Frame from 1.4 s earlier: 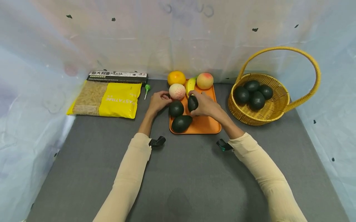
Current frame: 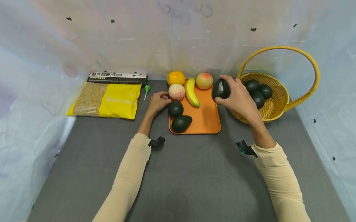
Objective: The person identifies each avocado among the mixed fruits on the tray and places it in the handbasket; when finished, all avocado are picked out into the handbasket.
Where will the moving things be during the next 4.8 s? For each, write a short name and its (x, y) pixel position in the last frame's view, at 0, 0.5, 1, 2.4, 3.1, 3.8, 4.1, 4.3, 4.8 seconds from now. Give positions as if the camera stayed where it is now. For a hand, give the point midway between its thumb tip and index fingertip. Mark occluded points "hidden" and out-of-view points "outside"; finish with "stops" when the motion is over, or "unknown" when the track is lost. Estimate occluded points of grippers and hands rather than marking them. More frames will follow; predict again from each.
dark green avocado: (221, 90) (249, 84) (277, 87) (271, 105) stops
right hand: (215, 87) (245, 79) (276, 80) (270, 102) (272, 103) (249, 98) (225, 107) (210, 112) (187, 127)

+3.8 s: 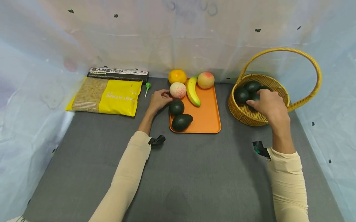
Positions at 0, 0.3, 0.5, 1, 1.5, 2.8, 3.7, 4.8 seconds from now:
dark green avocado: (182, 123) (182, 123) (182, 123) (182, 123) (181, 122) (188, 122) (208, 108) (247, 98)
right hand: (250, 99) (227, 107) (212, 112) (187, 126) (181, 126) (187, 124) (204, 107) (248, 98)

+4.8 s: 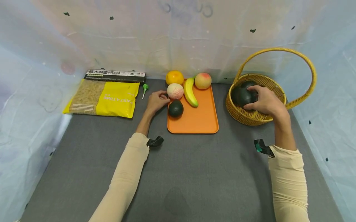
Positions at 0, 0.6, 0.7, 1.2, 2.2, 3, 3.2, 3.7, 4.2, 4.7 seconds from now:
dark green avocado: (243, 98) (243, 107) stops
right hand: (244, 98) (239, 106) (239, 106) (241, 108) (234, 102) (204, 99) (199, 100) (183, 102) (176, 105) (173, 105)

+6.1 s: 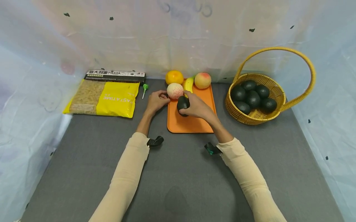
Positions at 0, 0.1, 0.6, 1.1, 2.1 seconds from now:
dark green avocado: (184, 106) (186, 106) (200, 99) (238, 86) hidden
right hand: (179, 101) (181, 101) (197, 97) (232, 85) unknown

